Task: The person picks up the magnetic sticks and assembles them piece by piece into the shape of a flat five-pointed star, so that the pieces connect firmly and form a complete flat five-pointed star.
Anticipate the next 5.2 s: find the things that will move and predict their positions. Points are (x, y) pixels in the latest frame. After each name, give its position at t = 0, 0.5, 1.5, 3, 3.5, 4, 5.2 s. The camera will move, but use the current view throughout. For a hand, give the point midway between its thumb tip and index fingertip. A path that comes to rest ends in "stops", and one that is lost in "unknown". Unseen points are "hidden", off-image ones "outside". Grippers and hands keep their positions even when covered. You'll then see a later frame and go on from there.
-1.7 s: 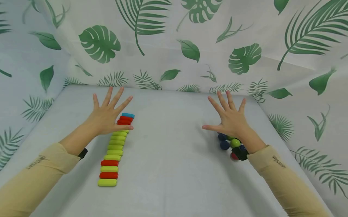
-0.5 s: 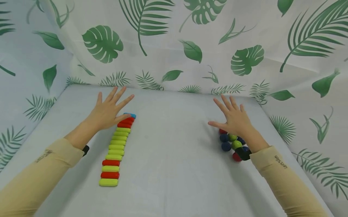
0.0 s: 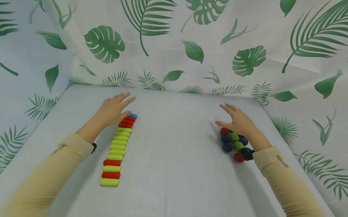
light blue magnetic stick: (132, 116) (132, 116) (133, 115) (143, 119) (149, 120) (158, 123) (165, 127)
red magnetic ball: (225, 131) (225, 131) (223, 131) (198, 125) (185, 123) (174, 123) (170, 122)
left hand: (139, 106) (138, 110) (136, 114) (147, 117) (152, 119) (162, 123) (168, 128)
right hand: (224, 114) (226, 121) (228, 129) (204, 123) (192, 121) (182, 120) (176, 119)

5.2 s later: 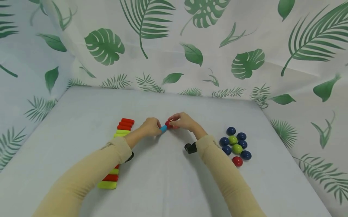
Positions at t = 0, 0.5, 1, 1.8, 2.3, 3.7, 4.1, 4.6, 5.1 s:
light blue magnetic stick: (164, 129) (168, 131) (171, 133) (174, 132) (174, 131) (174, 131) (174, 131) (174, 128) (172, 125)
red magnetic stick: (128, 121) (128, 121) (128, 121) (129, 121) (132, 120) (161, 122) (162, 122) (161, 125) (157, 130)
left hand: (167, 130) (173, 134) (154, 121) (133, 118) (137, 118) (165, 121) (170, 121) stops
right hand: (175, 122) (176, 122) (176, 121) (177, 121) (178, 120) (177, 121) (178, 120) (179, 119) (194, 113)

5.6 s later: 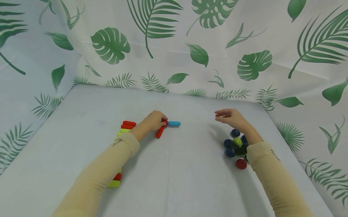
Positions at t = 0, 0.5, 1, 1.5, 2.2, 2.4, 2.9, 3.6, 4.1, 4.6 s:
light blue magnetic stick: (175, 124) (170, 123) (170, 123) (170, 123) (170, 123) (170, 123) (170, 124) (170, 124) (164, 124) (164, 126)
red magnetic ball: (165, 123) (160, 122) (161, 122) (161, 122) (161, 122) (161, 122) (160, 122) (160, 125) (161, 132) (165, 135)
red magnetic stick: (160, 132) (156, 131) (156, 131) (155, 131) (156, 131) (156, 131) (155, 130) (157, 134) (166, 140) (174, 138)
dark blue magnetic ball: (235, 133) (235, 133) (234, 132) (221, 129) (197, 126) (191, 126) (180, 124) (179, 123) (168, 117) (161, 117)
left hand: (172, 121) (168, 120) (169, 121) (169, 120) (169, 120) (168, 120) (168, 120) (168, 123) (167, 132) (171, 134)
right hand: (221, 115) (237, 125) (238, 130) (225, 127) (203, 124) (198, 123) (187, 123) (187, 121) (185, 124) (183, 136)

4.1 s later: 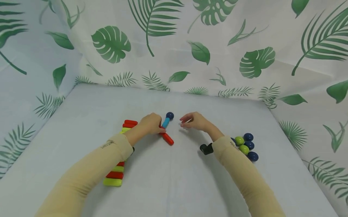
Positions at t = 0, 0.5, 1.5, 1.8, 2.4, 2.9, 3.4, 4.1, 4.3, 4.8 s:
light blue magnetic stick: (166, 123) (165, 125) (164, 126) (164, 127) (164, 127) (164, 127) (164, 127) (164, 128) (164, 128) (165, 132)
red magnetic ball: (162, 131) (166, 134) (165, 134) (166, 136) (166, 136) (166, 136) (166, 136) (166, 138) (166, 138) (173, 140)
red magnetic stick: (168, 139) (175, 137) (175, 135) (176, 135) (176, 138) (176, 138) (176, 139) (176, 139) (177, 140) (182, 136)
dark blue magnetic ball: (170, 116) (163, 116) (161, 116) (163, 118) (163, 118) (163, 118) (163, 118) (161, 121) (161, 121) (159, 124)
red magnetic stick: (131, 122) (131, 122) (131, 122) (131, 122) (132, 123) (135, 117) (170, 110) (171, 115) (171, 117) (165, 118)
left hand: (168, 131) (172, 133) (172, 133) (160, 125) (135, 119) (140, 117) (172, 110) (174, 116) (173, 116) (167, 124)
right hand: (186, 123) (185, 135) (186, 135) (186, 135) (186, 137) (186, 138) (186, 138) (186, 139) (187, 138) (191, 134)

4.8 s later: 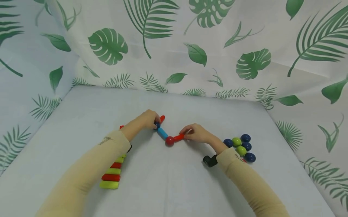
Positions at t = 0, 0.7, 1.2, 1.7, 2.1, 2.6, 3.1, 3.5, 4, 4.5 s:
red magnetic ball: (170, 141) (178, 138) (177, 139) (172, 142) (172, 142) (172, 141) (171, 141) (172, 142) (171, 143) (170, 144)
red magnetic stick: (179, 137) (181, 130) (182, 131) (181, 136) (180, 136) (180, 135) (180, 136) (180, 136) (180, 138) (179, 141)
dark blue magnetic ball: (157, 125) (157, 133) (157, 132) (155, 130) stops
dark blue magnetic ball: (246, 138) (246, 138) (246, 138) (246, 138) (246, 138) (245, 138) (238, 133) (221, 124) (193, 121) (177, 118)
left hand: (164, 125) (165, 133) (164, 132) (162, 129) stops
right hand: (188, 135) (189, 126) (205, 125) (231, 125) (246, 128) (250, 134) (242, 130) (226, 121) (199, 119) (184, 116)

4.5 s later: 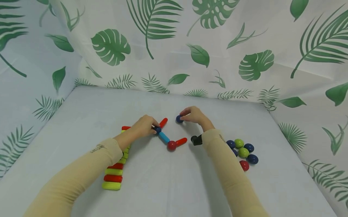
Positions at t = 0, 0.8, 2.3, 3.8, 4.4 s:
light blue magnetic stick: (164, 137) (163, 138) (171, 141) (174, 140) (174, 140)
red magnetic ball: (172, 145) (171, 146) (181, 144) (184, 141) (184, 141)
red magnetic stick: (181, 142) (180, 142) (186, 139) (186, 131) (186, 132)
dark blue magnetic ball: (157, 130) (157, 130) (160, 138) stops
red magnetic stick: (163, 123) (163, 123) (160, 129) stops
dark blue magnetic ball: (179, 119) (168, 117) (159, 121) stops
red magnetic stick: (126, 128) (126, 128) (126, 128) (129, 129) (135, 125)
left hand: (164, 129) (164, 129) (167, 139) (132, 126) (138, 124)
right hand: (186, 116) (175, 115) (186, 144) (189, 141) (189, 141)

